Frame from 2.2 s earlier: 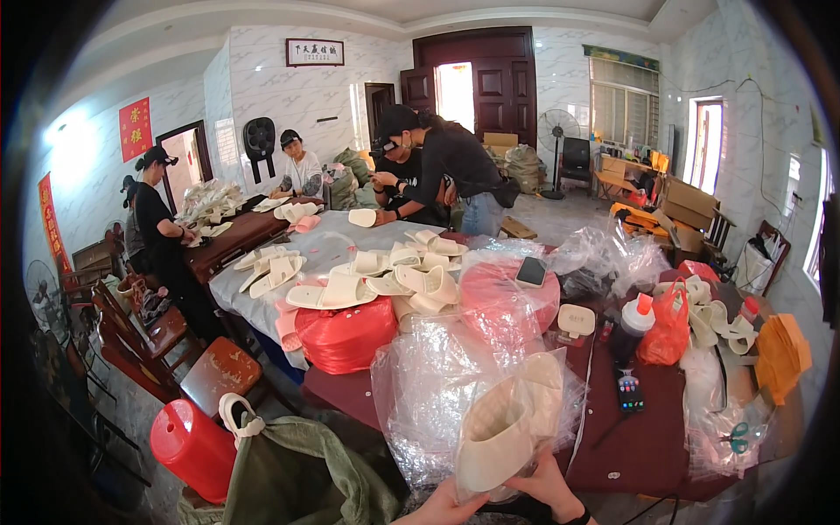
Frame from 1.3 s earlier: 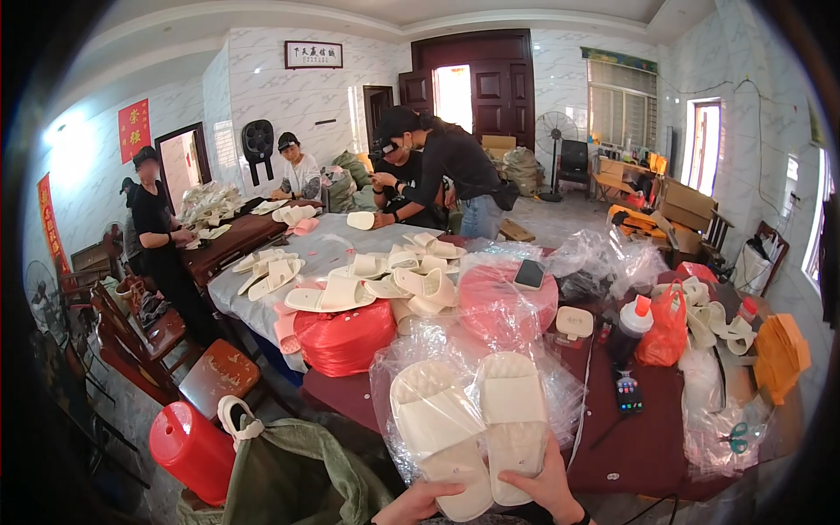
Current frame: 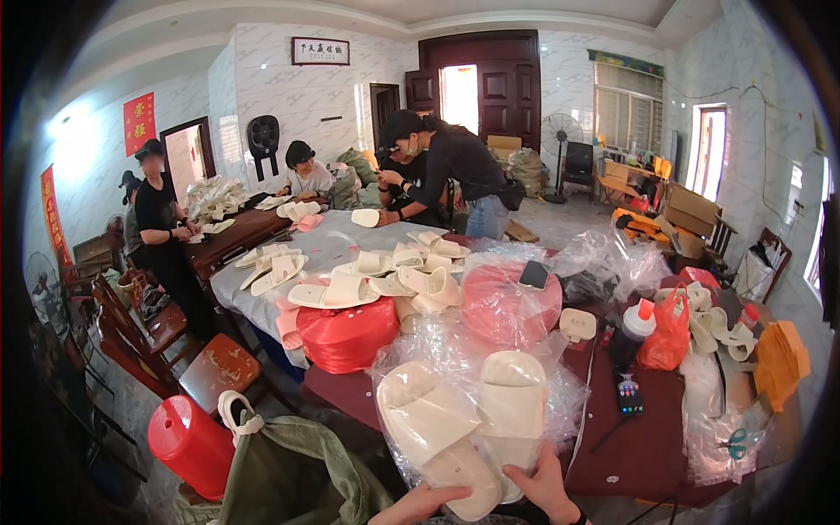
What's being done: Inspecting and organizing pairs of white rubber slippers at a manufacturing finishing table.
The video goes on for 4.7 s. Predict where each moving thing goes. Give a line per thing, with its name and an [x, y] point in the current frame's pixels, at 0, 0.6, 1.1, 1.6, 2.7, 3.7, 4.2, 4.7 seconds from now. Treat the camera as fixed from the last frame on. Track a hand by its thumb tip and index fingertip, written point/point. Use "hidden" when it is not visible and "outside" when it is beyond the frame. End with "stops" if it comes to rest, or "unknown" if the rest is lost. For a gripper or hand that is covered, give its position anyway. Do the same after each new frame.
bagged pair of white slippers: [470, 430] [461, 433] [443, 429] [325, 412] [348, 485] [325, 514] hidden hidden
left hand: [468, 488]/[472, 469] [463, 483]/[465, 464] [448, 474]/[450, 451] [340, 463]/[333, 433] [354, 513]/[356, 508] outside/[377, 524] [376, 505]/[354, 487] [365, 476]/[359, 469]
right hand: [506, 469]/[524, 442] [502, 468]/[518, 434] [522, 446]/[533, 416] [513, 458]/[533, 426] [518, 461]/[535, 427] [521, 462]/[536, 430] [509, 463]/[525, 433] [510, 464]/[529, 434]

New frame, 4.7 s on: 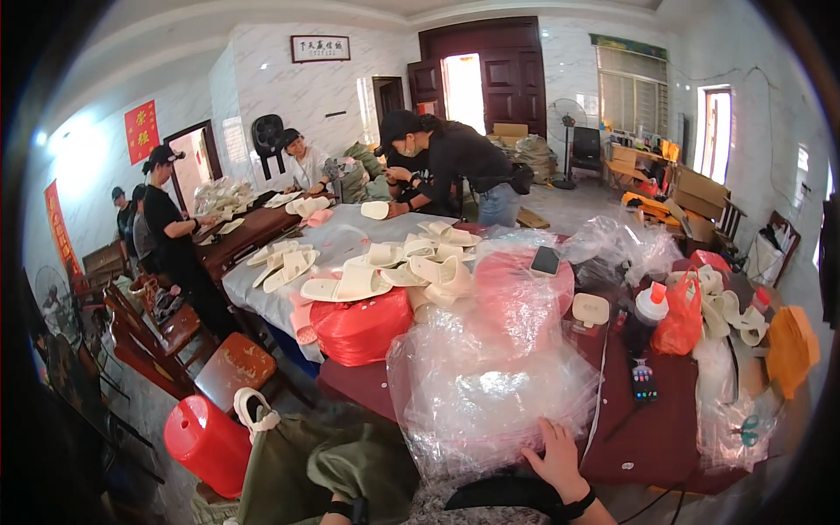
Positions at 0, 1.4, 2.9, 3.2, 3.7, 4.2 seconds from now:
white rubber slipper: hidden hidden [728, 269] [758, 248] [683, 273] [501, 373]
white rubber slipper: hidden hidden hidden hidden [633, 342] [460, 357]
left hand: [381, 468]/[375, 460] [492, 452]/[504, 417] [500, 461]/[501, 427] [506, 459]/[501, 430] stops
right hand: [525, 451]/[544, 421] [608, 403]/[612, 388] [739, 302]/[741, 303] [770, 296]/[770, 292] [734, 327]/[732, 312] [556, 397]/[546, 382]

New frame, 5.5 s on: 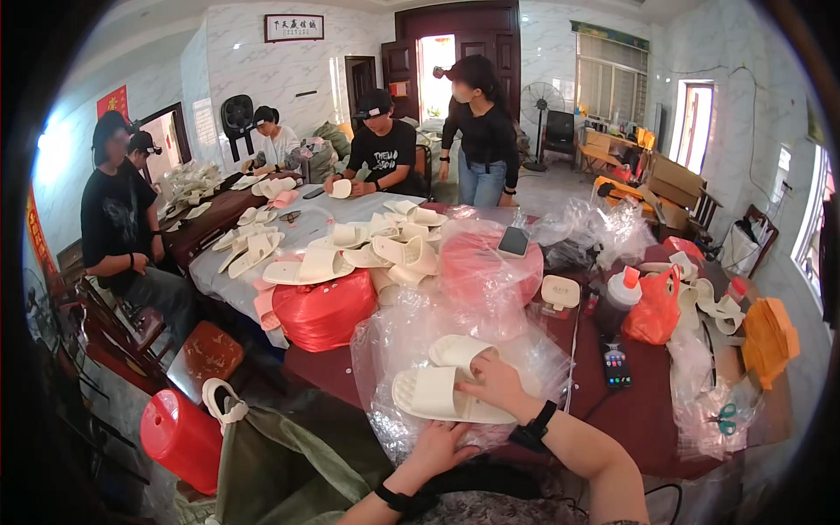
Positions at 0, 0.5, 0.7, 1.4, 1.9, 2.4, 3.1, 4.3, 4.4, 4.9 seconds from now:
white rubber slipper: [446, 396] [461, 387] [501, 372] [505, 389] [574, 409] [608, 400] [509, 439] [476, 446] [480, 451] [468, 458]
white rubber slipper: [470, 356] [482, 346] [536, 345] [540, 356] [566, 360] [588, 373] [539, 382] [515, 399] [520, 404] [499, 402]
left hand: [480, 449]/[474, 421] [480, 448]/[476, 419] [483, 447]/[480, 412] [459, 374]/[450, 326] [438, 298]/[425, 289] [445, 430]/[460, 413] [473, 419]/[483, 382] [457, 360]/[472, 354] [453, 353]/[469, 349] [475, 403]/[491, 383]
right hand: [464, 385]/[477, 376] [477, 371]/[476, 363] [522, 367]/[527, 345] [522, 372]/[531, 371] [584, 408]/[578, 402] [601, 404]/[595, 385] [537, 418]/[536, 399] [505, 439]/[507, 427] [509, 440]/[513, 429] [499, 448]/[499, 430]

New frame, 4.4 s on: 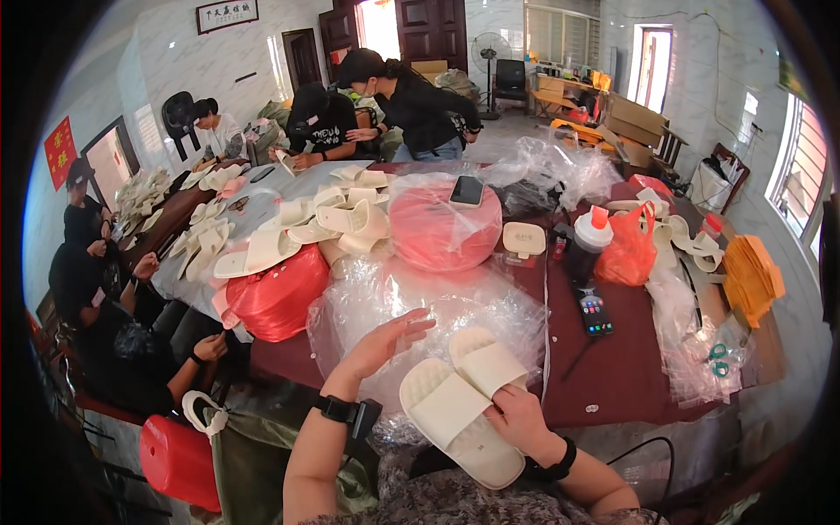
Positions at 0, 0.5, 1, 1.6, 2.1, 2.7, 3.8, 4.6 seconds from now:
white rubber slipper: [457, 421] [444, 432] [443, 435] [460, 427] [467, 405] [454, 384] [421, 335] [434, 350]
white rubber slipper: [490, 366] [467, 368] [465, 373] [487, 372] [506, 361] [490, 332] [462, 312] [471, 312]
clear plastic bag: hidden [425, 328] [424, 332] [429, 333] [441, 343] [431, 336] [424, 342] [435, 353]
left hand: [408, 320]/[425, 313] [442, 371]/[456, 345] [456, 349]/[494, 354] [418, 327]/[430, 327] [427, 358]/[437, 338] [432, 349]/[442, 329] [459, 371]/[470, 342] [450, 414]/[404, 358]
right hand: [485, 406]/[487, 394] [475, 418]/[471, 398] [478, 417]/[469, 399] [486, 412]/[490, 404] [485, 381]/[494, 377] [466, 354]/[476, 357] [443, 330]/[445, 325] [465, 338]/[469, 342]

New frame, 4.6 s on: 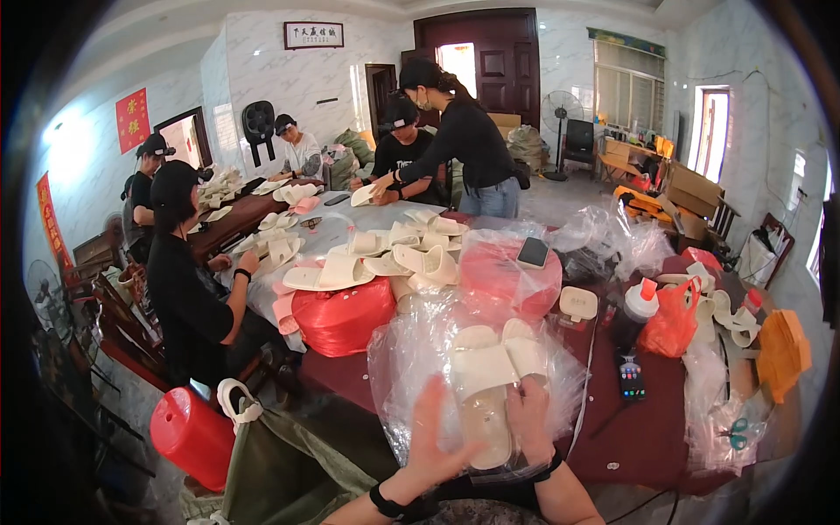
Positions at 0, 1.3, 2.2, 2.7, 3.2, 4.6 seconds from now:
white rubber slipper: [483, 391] [451, 391] [451, 391] [451, 391] [451, 391] [456, 384]
white rubber slipper: [525, 361] [507, 390] [507, 390] [507, 390] [507, 390] [514, 384]
clear plastic bag: [488, 391] [481, 402] [480, 404] [479, 404] [474, 413] [484, 398]
left hand: [489, 446]/[461, 390] [453, 441]/[473, 433] [453, 453]/[422, 427] [424, 448]/[416, 418] [407, 442]/[393, 415] [414, 419]/[406, 419]
right hand: [512, 385]/[514, 389] [482, 442]/[484, 414] [544, 422]/[545, 412] [541, 401]/[546, 382] [532, 437]/[543, 416] [570, 407]/[572, 405]

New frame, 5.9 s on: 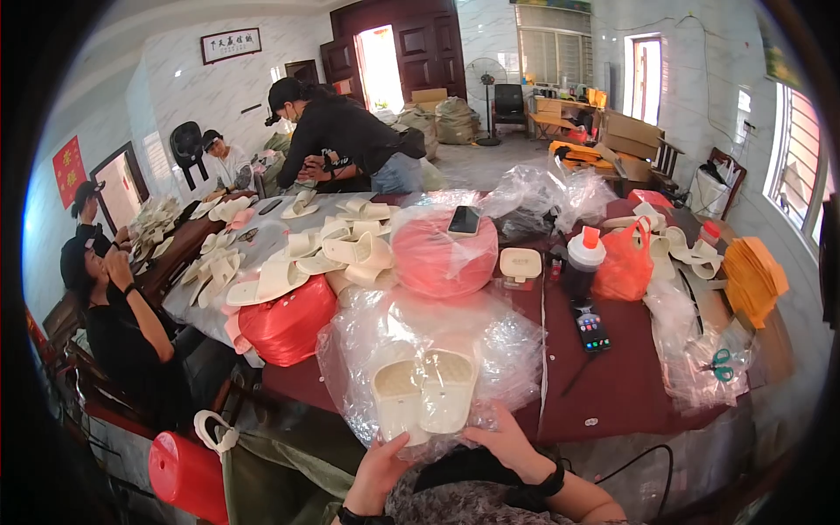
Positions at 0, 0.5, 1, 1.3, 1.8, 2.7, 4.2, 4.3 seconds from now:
white rubber slipper: [398, 398] [378, 391] [258, 374] [246, 471] hidden hidden hidden hidden
white rubber slipper: [448, 387] [426, 390] [326, 385] [260, 459] hidden hidden hidden hidden
clear plastic bag: [424, 396] [404, 396] [296, 390] [255, 475] hidden hidden hidden hidden
left hand: [403, 432]/[408, 416] [379, 431]/[387, 416] [287, 445]/[275, 415] [255, 502]/[237, 483] [341, 503]/[335, 493] [333, 440]/[317, 419] [442, 434]/[439, 404] [443, 433]/[439, 403]
right hand: [465, 430]/[467, 409] [444, 448]/[443, 422] [477, 418]/[483, 385] [475, 417]/[480, 385] [477, 418]/[482, 385] [468, 419]/[476, 389] [699, 268]/[697, 268] [700, 267]/[698, 266]

